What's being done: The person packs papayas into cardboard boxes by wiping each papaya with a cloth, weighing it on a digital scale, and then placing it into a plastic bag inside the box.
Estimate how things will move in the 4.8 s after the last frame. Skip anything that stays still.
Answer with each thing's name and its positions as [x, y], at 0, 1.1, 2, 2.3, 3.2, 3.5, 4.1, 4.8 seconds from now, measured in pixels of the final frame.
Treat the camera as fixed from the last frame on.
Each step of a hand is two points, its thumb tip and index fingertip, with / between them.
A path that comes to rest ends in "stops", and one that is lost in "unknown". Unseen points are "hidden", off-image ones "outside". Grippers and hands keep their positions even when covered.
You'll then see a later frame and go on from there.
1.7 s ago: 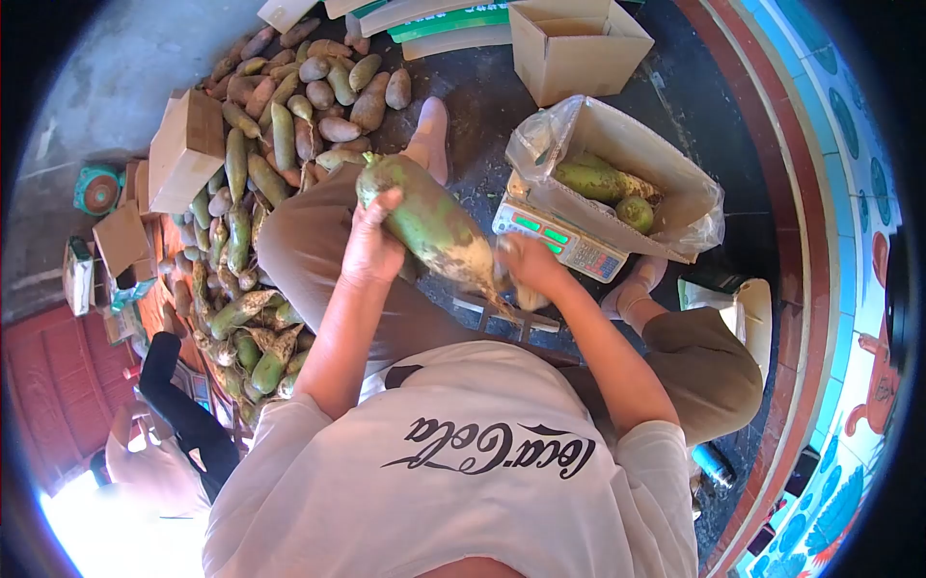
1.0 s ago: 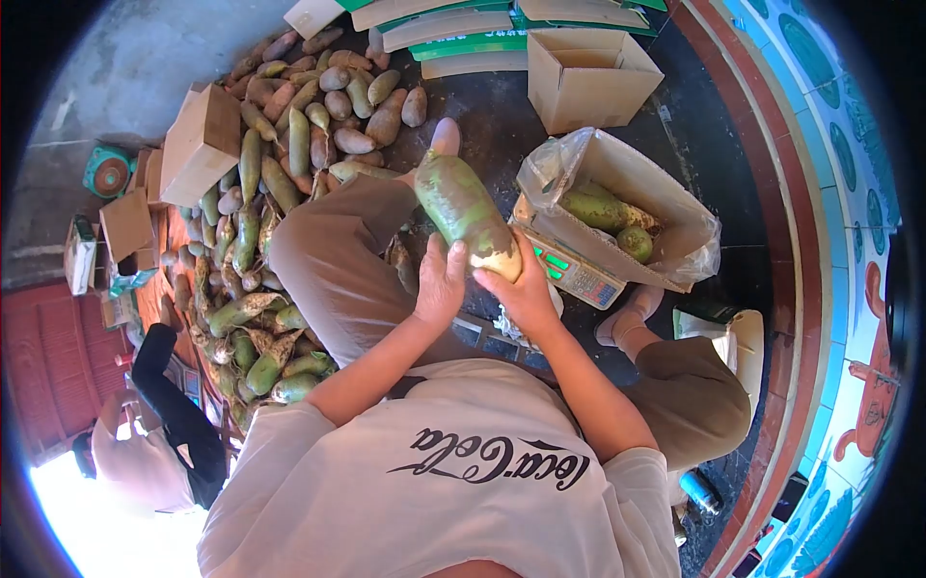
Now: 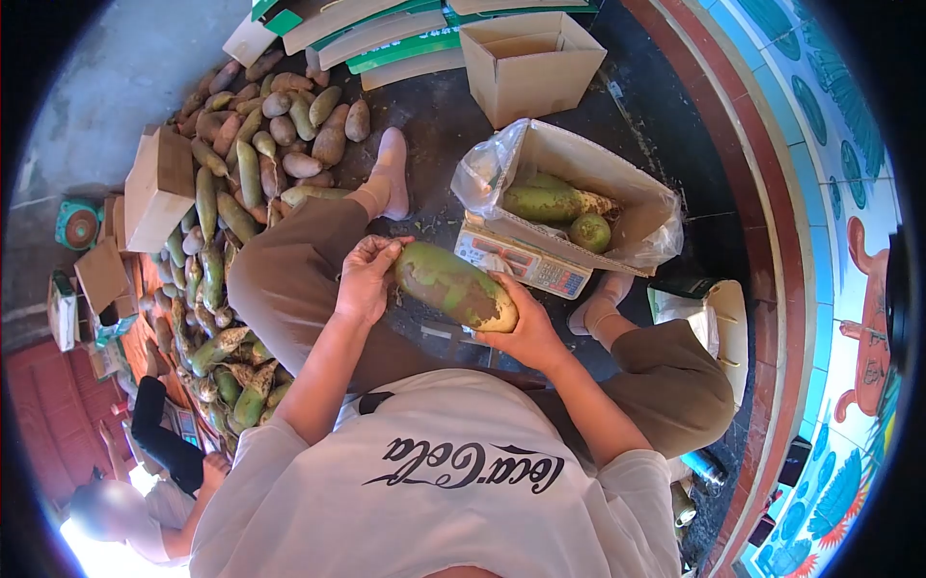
large green papaya with brown patches: [453, 286] [595, 200] [563, 176] [568, 174] [568, 178] [568, 178] [589, 178] [558, 197]
white wiping cloth: [467, 338] [467, 338] [467, 338] [467, 338] [496, 305] [480, 322] stops
left hand: [396, 242]/[396, 245] [398, 261]/[396, 249] [181, 292]/[186, 274] [216, 297]/[223, 288] [286, 317]/[289, 315] [297, 323]/[299, 323] [315, 361]/[309, 361] [320, 343]/[301, 358]
right hand: [482, 337]/[497, 272] [616, 252]/[637, 193] [598, 207]/[594, 172] [597, 204]/[601, 168] [483, 336]/[490, 311] [474, 345]/[475, 338] [627, 212]/[630, 191] [586, 172]/[596, 162]

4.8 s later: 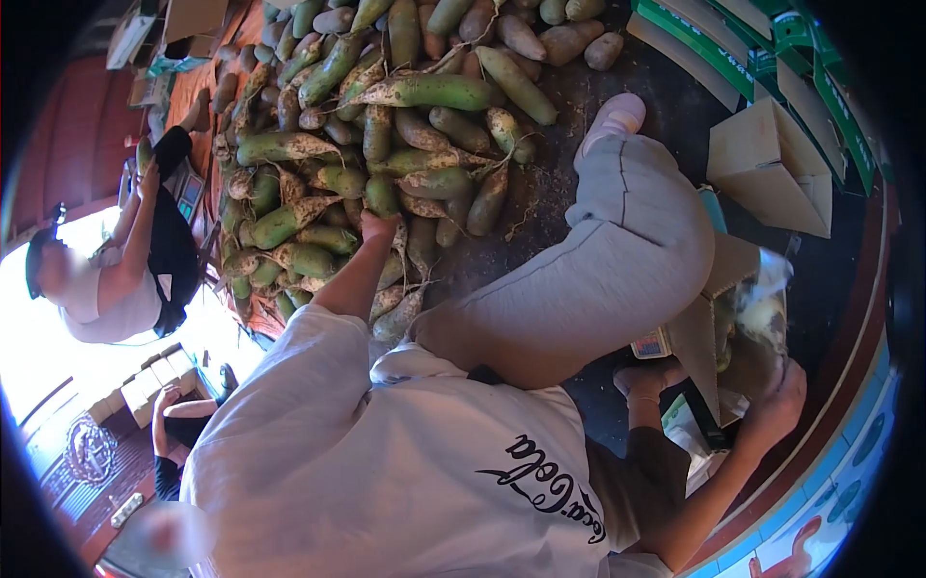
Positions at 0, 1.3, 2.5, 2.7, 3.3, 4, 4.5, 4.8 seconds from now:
large green papaya with brown patches: [752, 354] hidden hidden hidden [611, 343] stops
green papaya with a long thin root: [383, 202] [387, 190] [597, 280] [578, 311] [614, 282] [672, 265] [652, 266] [645, 247]
white wiping cloth: [584, 334] [584, 334] [670, 328] [647, 298] [664, 283] [678, 320] [674, 288] [662, 318]
left hand: [400, 216]/[367, 213] [378, 175]/[398, 178] [620, 311]/[609, 261] [611, 332]/[614, 278] [614, 328]/[625, 253] [688, 237]/[677, 197] [682, 262]/[678, 212] [685, 237]/[670, 197]
right hand: [781, 363]/[789, 360] [602, 308]/[602, 310] [660, 351]/[666, 334] [632, 297]/[656, 272] [694, 268]/[678, 247] [674, 322]/[686, 276] [679, 278]/[681, 258] [650, 314]/[695, 293]

